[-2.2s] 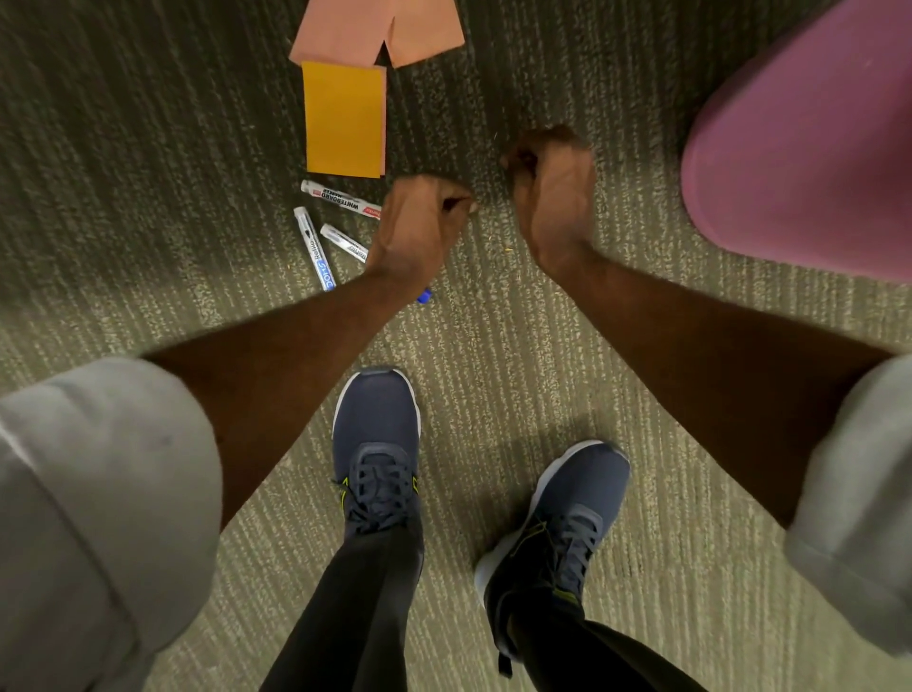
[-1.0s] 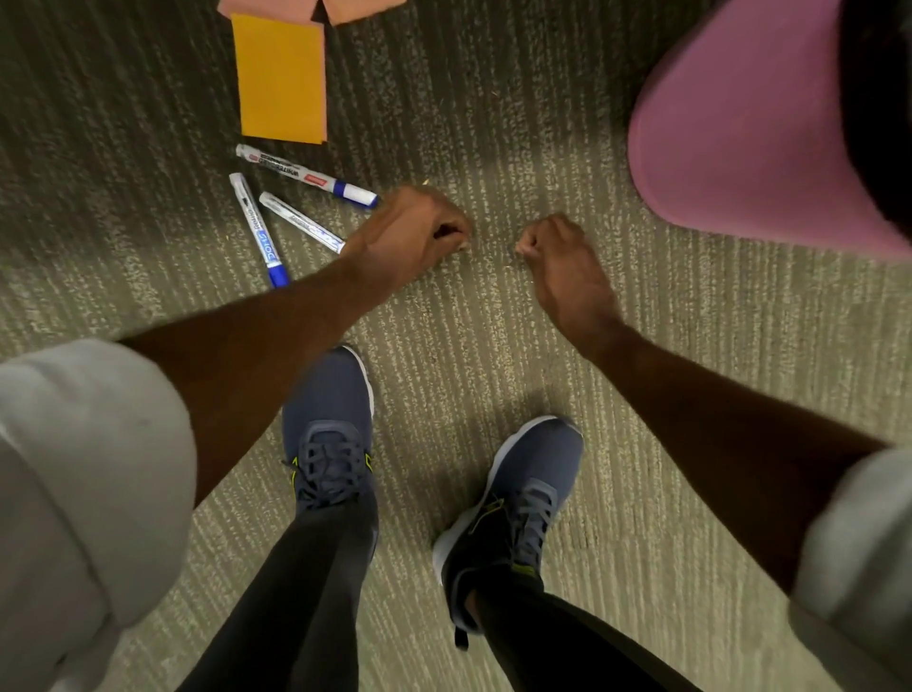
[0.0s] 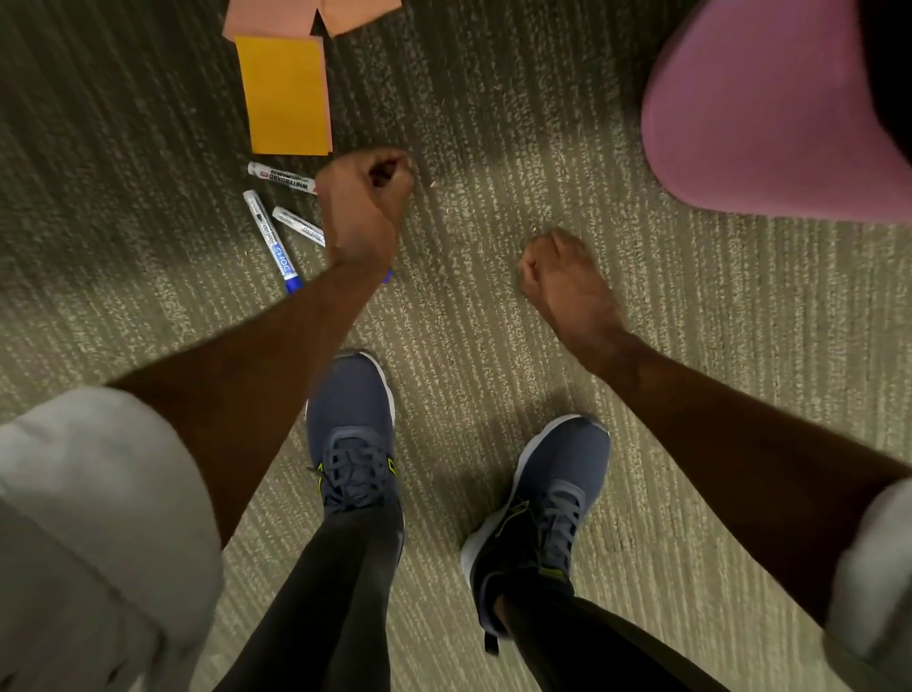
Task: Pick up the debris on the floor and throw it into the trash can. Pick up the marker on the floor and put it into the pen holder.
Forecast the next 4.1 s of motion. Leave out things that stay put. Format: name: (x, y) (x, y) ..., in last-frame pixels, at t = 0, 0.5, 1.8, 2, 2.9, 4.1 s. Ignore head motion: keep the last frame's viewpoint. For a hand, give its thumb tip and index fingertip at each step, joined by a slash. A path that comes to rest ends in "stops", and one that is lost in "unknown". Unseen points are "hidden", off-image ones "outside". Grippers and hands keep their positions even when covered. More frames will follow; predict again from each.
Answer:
white marker with blue cap: (272, 241) (272, 241) (272, 241) (272, 241) (272, 241) (252, 240)
white marker with blue cap: (306, 230) (306, 230) (306, 230) (306, 230) (306, 230) (259, 250)
left hand: (403, 168)/(407, 160) (434, 188)/(430, 209) unknown

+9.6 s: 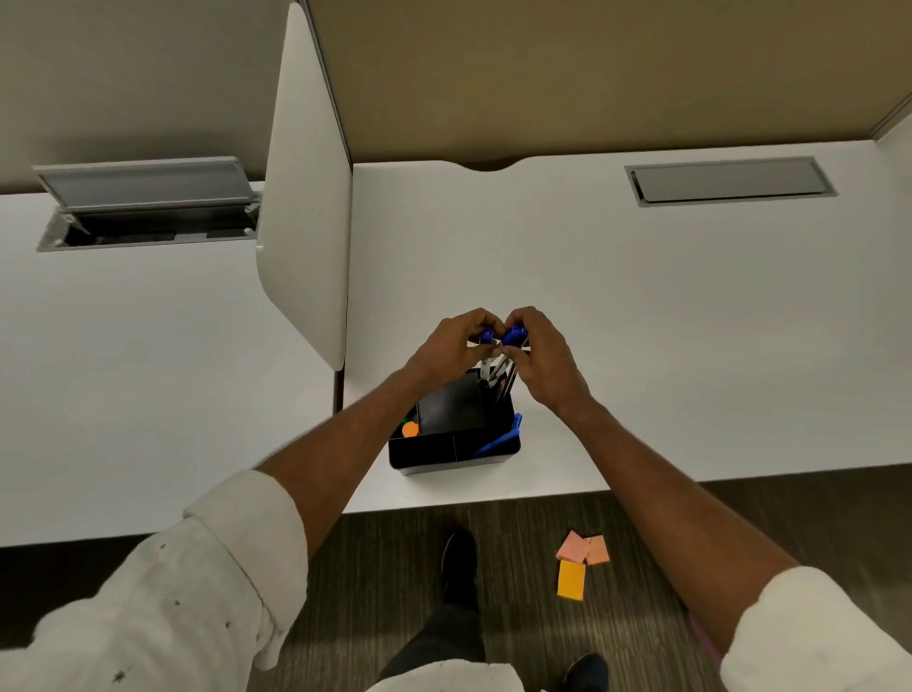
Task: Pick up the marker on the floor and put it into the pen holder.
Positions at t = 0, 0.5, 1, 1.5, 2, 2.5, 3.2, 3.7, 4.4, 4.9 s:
white marker with blue cap and red label: (506, 350) (511, 349) (502, 354) (489, 317) (489, 317) (537, 281) (531, 293) (516, 280) (491, 351) (498, 377)
white marker with blue cap: (486, 352) (485, 354) (483, 374) (482, 378) stops
white marker with blue cap: (499, 360) (504, 361) (497, 376) (505, 387) stops
left hand: (499, 349)/(498, 333) (496, 358)/(496, 342) (482, 373)/(484, 355) (481, 376)/(480, 356) (465, 361)/(477, 348) (515, 305)/(521, 285) (528, 299)/(532, 289) (521, 291)/(519, 286) (499, 352)/(502, 335) (501, 348)/(503, 342)
right hand: (509, 347)/(508, 332) (511, 352)/(507, 338) (497, 353)/(493, 350) (517, 342)/(510, 342) (522, 328)/(528, 303) (555, 308)/(558, 290) (552, 297)/(550, 291) (534, 268)/(533, 252) (495, 333)/(489, 323) (515, 340)/(513, 317)

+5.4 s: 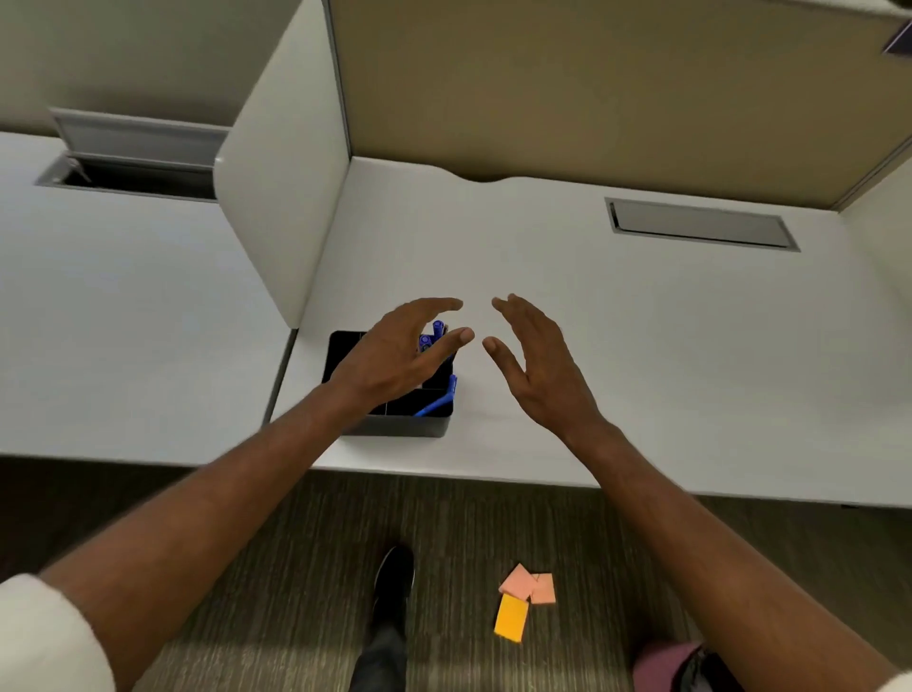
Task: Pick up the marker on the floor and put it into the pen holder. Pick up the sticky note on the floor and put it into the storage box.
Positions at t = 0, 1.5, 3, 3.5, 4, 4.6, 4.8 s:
yellow sticky note pad: (512, 618) (512, 618) (492, 634) (481, 623) (489, 629) (503, 566) (499, 565)
peach sticky note pad: (542, 588) (542, 588) (545, 598) (514, 597) (555, 619) (574, 567) (575, 542)
pink sticky note pad: (519, 582) (519, 582) (519, 582) (515, 582) (551, 606) (565, 553) (563, 526)
left hand: (466, 332)/(460, 301) (565, 687)/(560, 648) (493, 630)/(496, 620) (479, 615)/(480, 607) (484, 627)/(483, 614) (497, 562)/(498, 542) (496, 562)/(494, 536)
right hand: (492, 341)/(498, 302) outside/(604, 667) (546, 601)/(555, 599) (518, 598)/(527, 582) (560, 617)/(564, 609) (583, 564)/(582, 552) (585, 538)/(581, 523)

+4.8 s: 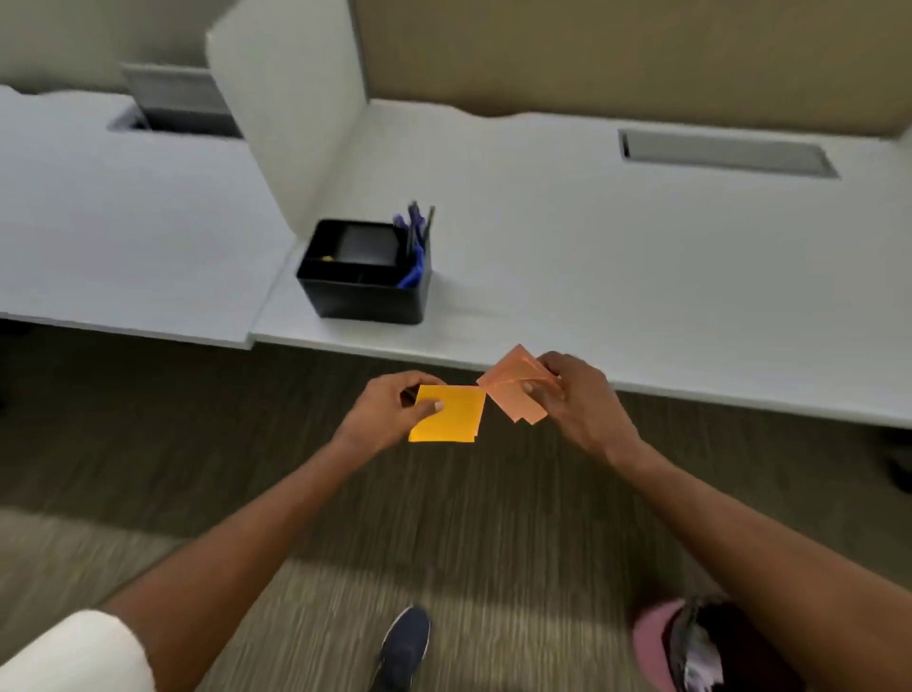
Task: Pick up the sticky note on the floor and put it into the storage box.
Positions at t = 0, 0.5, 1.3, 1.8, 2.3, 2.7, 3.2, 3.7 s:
yellow sticky note pad: (447, 412) (313, 242) (308, 247) (318, 269) (323, 261) (315, 266) (311, 257) (326, 262)
peach sticky note pad: (522, 388) (388, 222) (322, 215) (325, 219) (333, 219) (321, 249) (321, 251) (330, 257)
pink sticky note pad: (512, 374) (314, 176) (230, 139) (234, 147) (246, 153) (242, 179) (249, 186) (263, 204)
left hand: (442, 403)/(445, 384) (299, 234)/(298, 223) (303, 254)/(306, 241) (297, 274)/(301, 261) (299, 259)/(316, 256) (306, 270)/(309, 258) (313, 264)/(323, 228) (314, 256)/(325, 260)
right hand: (528, 377)/(530, 370) (414, 213)/(401, 213) (336, 199)/(331, 200) (339, 209)/(334, 210) (345, 208)/(345, 209) (332, 244)/(328, 244) (325, 251)/(329, 244) (338, 269)/(332, 251)

